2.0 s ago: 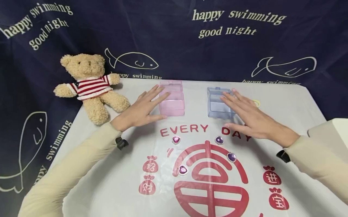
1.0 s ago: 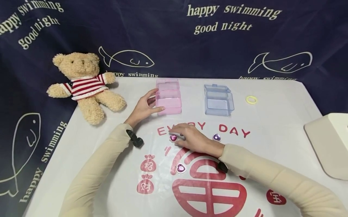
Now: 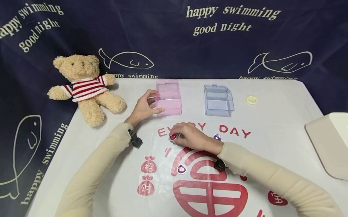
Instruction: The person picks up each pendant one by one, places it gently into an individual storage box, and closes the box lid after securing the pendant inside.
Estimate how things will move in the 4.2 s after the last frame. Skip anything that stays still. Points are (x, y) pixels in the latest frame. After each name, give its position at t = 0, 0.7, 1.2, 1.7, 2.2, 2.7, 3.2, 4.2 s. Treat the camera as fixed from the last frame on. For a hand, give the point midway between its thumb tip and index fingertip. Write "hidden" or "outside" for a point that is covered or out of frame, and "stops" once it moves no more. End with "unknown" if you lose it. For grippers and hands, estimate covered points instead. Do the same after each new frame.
pink heart pendant: (173, 137) (170, 101) (164, 98) (163, 103) stops
right hand: (174, 139) (172, 103) (166, 99) (165, 105) (166, 107) (168, 103) (178, 123) (181, 170)

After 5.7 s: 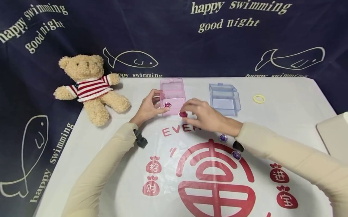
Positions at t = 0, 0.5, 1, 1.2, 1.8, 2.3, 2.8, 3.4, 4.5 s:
pink heart pendant: (183, 114) (177, 98) (176, 101) (176, 102) (177, 104) stops
left hand: (169, 101) (169, 101) (169, 101) (169, 101) (169, 101) (169, 100) (168, 98) (211, 90) (225, 98)
right hand: (185, 117) (180, 99) (180, 104) (181, 104) (181, 104) (181, 104) (186, 96) (227, 134) (226, 141)

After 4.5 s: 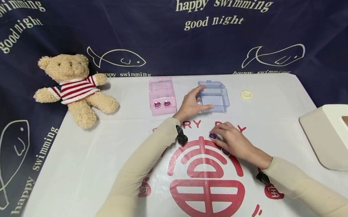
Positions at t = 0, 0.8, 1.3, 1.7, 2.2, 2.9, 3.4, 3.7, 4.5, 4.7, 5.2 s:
purple heart pendant: (213, 136) (217, 113) (213, 96) (208, 94) (205, 97) (205, 100) stops
right hand: (215, 138) (220, 115) (217, 96) (212, 94) (209, 99) (210, 100) (219, 100) (224, 130) (226, 156) stops

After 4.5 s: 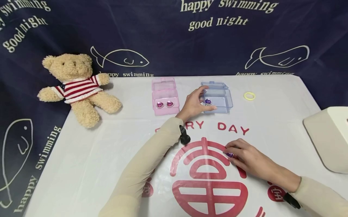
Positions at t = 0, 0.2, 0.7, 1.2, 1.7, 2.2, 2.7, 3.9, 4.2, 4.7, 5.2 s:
purple heart pendant: (229, 154) (230, 155) (229, 154) (229, 134) (229, 100) (226, 91) (218, 100) (217, 102) stops
right hand: (230, 157) (230, 157) (229, 158) (229, 137) (232, 101) (228, 91) (222, 101) (221, 100) (229, 81) (231, 79) (235, 70)

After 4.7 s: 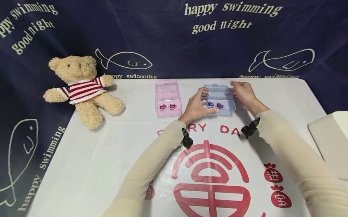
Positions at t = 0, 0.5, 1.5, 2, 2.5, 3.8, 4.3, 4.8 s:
left hand: (217, 100) (217, 100) (217, 101) (219, 101) (219, 99) (211, 94) (162, 101) (165, 101)
right hand: (235, 82) (239, 73) (232, 97) (231, 104) (231, 100) (235, 96) (210, 80) (184, 86)

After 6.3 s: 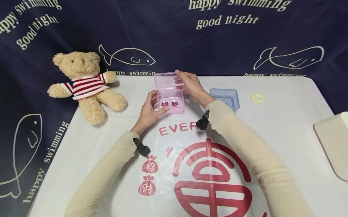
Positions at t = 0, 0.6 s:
right hand: (179, 75) (179, 97)

